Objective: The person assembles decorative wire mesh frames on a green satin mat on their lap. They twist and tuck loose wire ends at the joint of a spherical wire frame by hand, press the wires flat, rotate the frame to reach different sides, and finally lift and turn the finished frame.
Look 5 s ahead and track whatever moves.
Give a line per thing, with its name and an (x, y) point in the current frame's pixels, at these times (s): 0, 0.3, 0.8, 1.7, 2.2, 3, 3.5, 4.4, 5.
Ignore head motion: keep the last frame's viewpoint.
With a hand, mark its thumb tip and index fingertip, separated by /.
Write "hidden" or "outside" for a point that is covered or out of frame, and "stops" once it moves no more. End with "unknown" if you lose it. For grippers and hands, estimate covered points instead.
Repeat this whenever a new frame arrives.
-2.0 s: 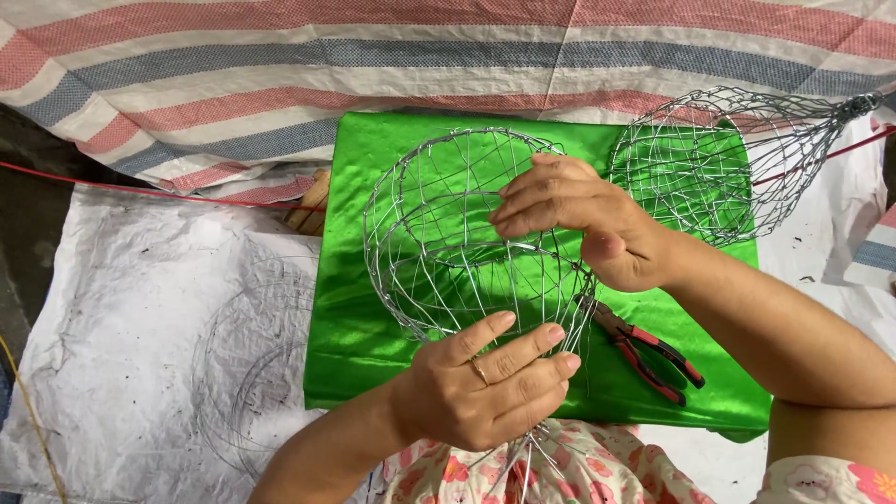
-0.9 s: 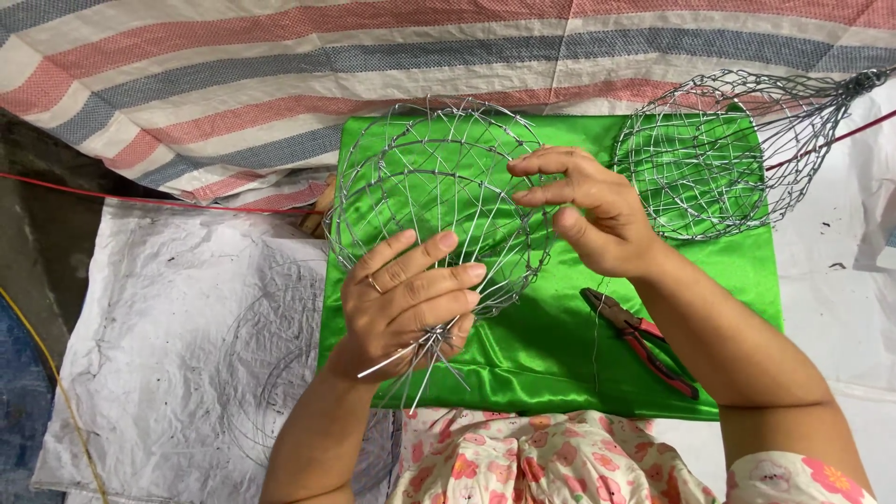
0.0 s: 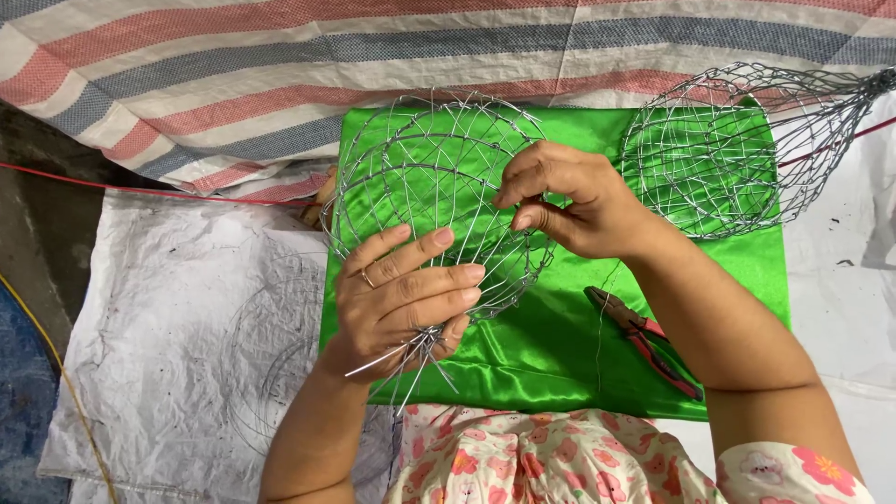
open-ended wire mesh frame: (438, 221) (439, 220) (428, 201) (406, 210) (447, 263) (465, 257) (468, 249) (463, 251) (479, 255)
left hand: (469, 307)/(477, 296) (471, 299)/(480, 297) (414, 242)/(422, 225) (404, 256)/(403, 239) (450, 239)/(449, 227) (484, 224)/(484, 214) (489, 218)/(488, 213) (487, 218)/(482, 214) (496, 219)/(496, 213)
right hand: (510, 222)/(508, 207) (506, 220)/(511, 205) (533, 198)/(529, 171) (502, 219)/(499, 210) (504, 243)/(489, 202) (519, 243)/(502, 201) (525, 236)/(510, 213) (507, 229)/(500, 229) (504, 227)/(511, 221)

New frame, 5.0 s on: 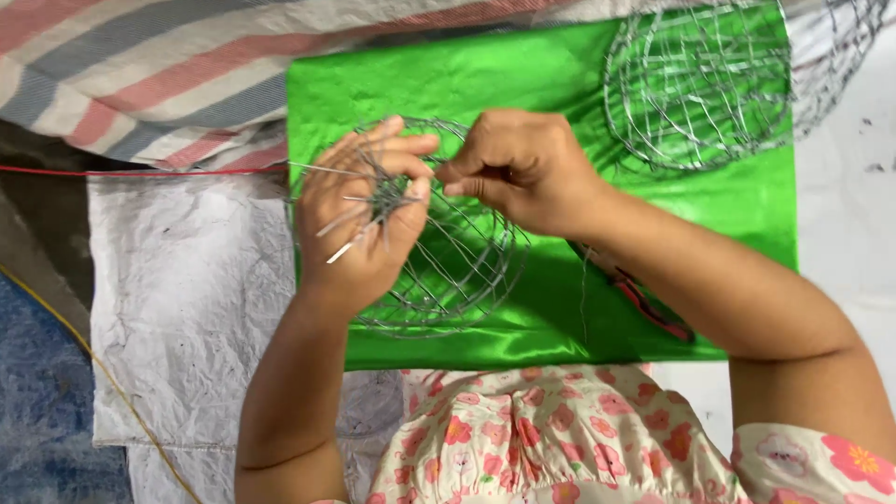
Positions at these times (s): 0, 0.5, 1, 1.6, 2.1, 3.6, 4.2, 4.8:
open-ended wire mesh frame: (417, 227) (414, 231) (382, 248) (382, 237) (387, 237) (395, 225) (404, 218) (390, 226)
thin binding wire: (584, 266) (577, 252) (528, 60) (440, 64) (419, 59) (393, 248) (392, 231) hidden
left hand: (426, 184)/(424, 177) (414, 171)/(409, 163) (422, 171)/(418, 160) (429, 146)/(428, 132) (433, 130)/(417, 141) (431, 127)/(418, 111) (432, 130)/(432, 103) (425, 129)/(419, 98)
right hand: (450, 188)/(453, 181) (598, 218)/(585, 210) (586, 102)/(591, 83) (461, 48)/(454, 65) (447, 34)/(421, 36) (410, 269)/(408, 226) (392, 258)/(390, 217) (403, 230)/(406, 221)

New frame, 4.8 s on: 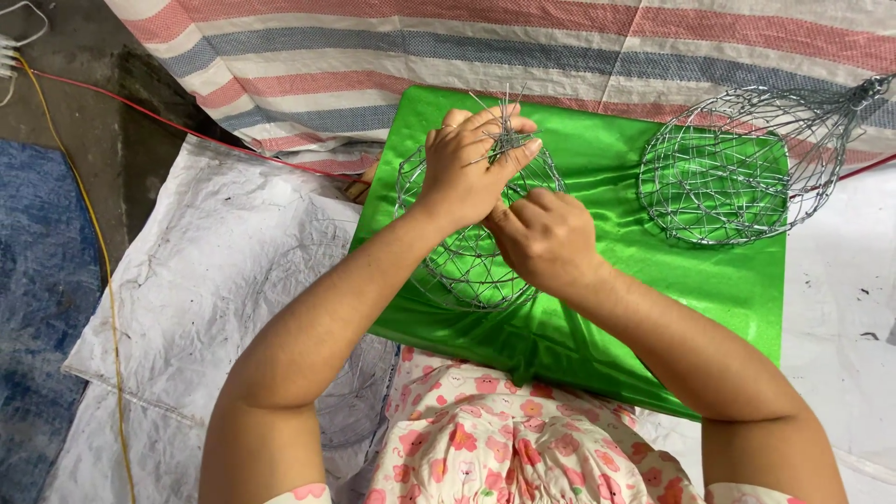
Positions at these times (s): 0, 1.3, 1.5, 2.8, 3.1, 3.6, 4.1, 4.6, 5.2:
thin binding wire: hidden hidden hidden (473, 151) hidden hidden hidden hidden (640, 111)
left hand: (536, 146)/(534, 129) (520, 177)/(512, 154) (508, 177)/(507, 158) (461, 147)/(480, 145) (464, 148)/(474, 111) (460, 157)/(440, 136) (503, 205)/(504, 196) (516, 211)/(415, 117) (530, 210)/(490, 102)
right hand: (495, 213)/(497, 208) (485, 170)/(503, 117) (486, 171)/(501, 119) (475, 167)/(502, 105) (484, 161)/(504, 109) (489, 146)/(503, 108) (490, 143)/(501, 106) (492, 184)/(505, 101) (635, 90)/(628, 102)

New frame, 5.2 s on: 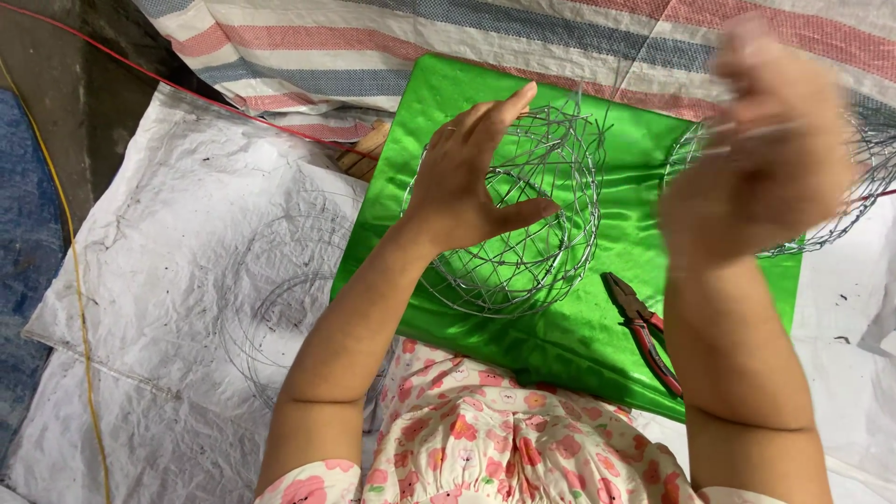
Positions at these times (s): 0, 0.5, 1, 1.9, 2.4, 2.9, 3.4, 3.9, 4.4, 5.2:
open-ended wire mesh frame: (510, 207) (506, 210) (499, 232) (507, 235) (510, 234) (515, 228) (496, 217) (486, 215) (485, 218) (506, 217)
thin binding wire: (742, 133) (679, 214) (648, 255) (648, 255) (648, 255) (648, 255) (648, 255) (648, 255) hidden hidden
left hand: (556, 211)/(529, 91) (543, 232)/(512, 89) (541, 242)/(545, 113) (579, 216)/(564, 153) (568, 193)/(564, 170) (535, 173)/(529, 159) (543, 188)/(538, 159) (555, 172)/(552, 156) (563, 172)/(557, 154) (560, 181)/(551, 162)
right hand: (731, 105)/(715, 116) (620, 223)/(656, 161) (533, 223)/(546, 136) (549, 211)/(550, 179) (551, 206)/(558, 199) (617, 192)/(613, 169) (568, 247)/(579, 201) (569, 240)/(563, 217) (568, 211)/(585, 160) (563, 213)/(558, 175)

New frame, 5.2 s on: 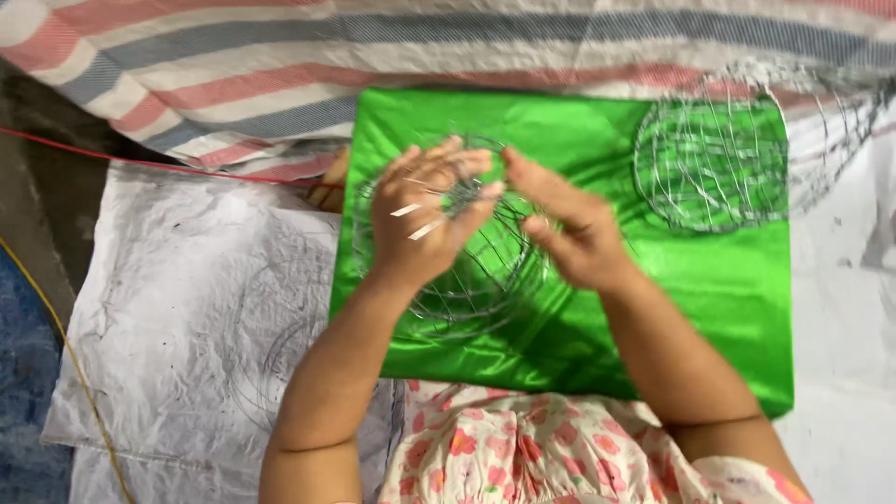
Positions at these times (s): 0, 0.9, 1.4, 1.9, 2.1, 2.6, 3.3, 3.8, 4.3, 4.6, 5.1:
open-ended wire mesh frame: (455, 235) (489, 283) (477, 297) (472, 295) (464, 293) (470, 294) (474, 282) (477, 281) (478, 278) (476, 278) (492, 272)
thin binding wire: hidden (642, 201) (515, 258) (515, 253) (525, 266) (573, 285) (610, 200) (579, 249) (601, 197) (583, 217) (584, 179)
left hand: (501, 190)/(489, 171) (550, 362)/(544, 340) (562, 371)/(575, 357) (573, 362)/(578, 325) (557, 349)/(546, 326) (550, 338)/(542, 302) (541, 334)/(539, 306) (550, 328)/(550, 299) (558, 312)/(554, 275) (569, 296)/(544, 269) (546, 303)/(542, 254)
right hand: (513, 218)/(501, 181) (670, 206)/(673, 183) (565, 273)/(529, 237) (552, 247)/(537, 240) (562, 255)/(547, 249) (584, 252)/(572, 258) (662, 221)/(642, 199) (601, 233)/(577, 219) (587, 181)/(570, 178) (564, 190)/(549, 192) (576, 179)/(569, 173)

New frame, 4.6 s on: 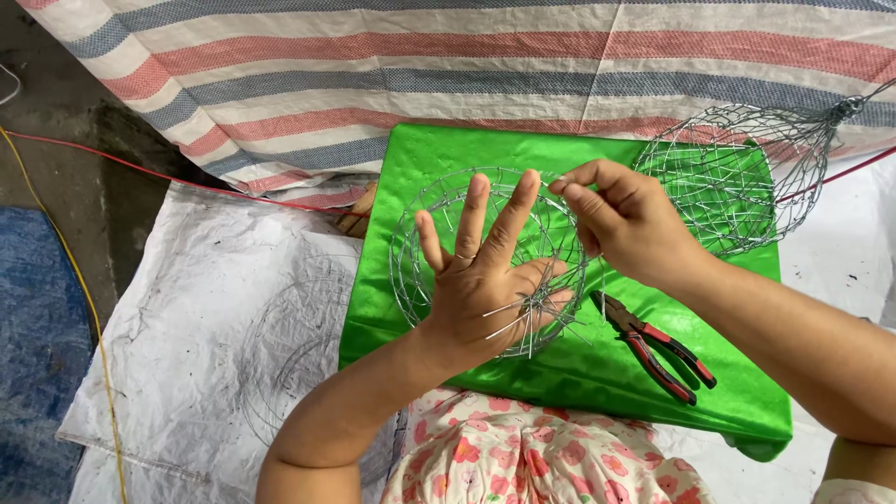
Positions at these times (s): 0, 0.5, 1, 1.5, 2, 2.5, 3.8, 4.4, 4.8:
open-ended wire mesh frame: (490, 263) (505, 259) (511, 255) (503, 248) (495, 250) (499, 243) (479, 241) (474, 232) (469, 239)
thin binding wire: (577, 203) (573, 170) (543, 218) (545, 234) (543, 226) (504, 250) hidden hidden hidden
left hand: (570, 279)/(550, 259) (550, 286)/(549, 247) (557, 289)/(553, 257) (543, 247)/(538, 233) (536, 207)/(526, 203) (525, 189)/(516, 190) (532, 175)/(517, 181) (514, 158)/(501, 154) (505, 179)/(496, 176)
right hand: (568, 193)/(556, 196) (578, 183)/(573, 179) (555, 230)/(536, 216) (549, 240)/(532, 210) (545, 231)/(550, 216) (510, 277)/(495, 259) (516, 265)/(522, 239) (456, 273)/(451, 267) (490, 286)/(481, 271)

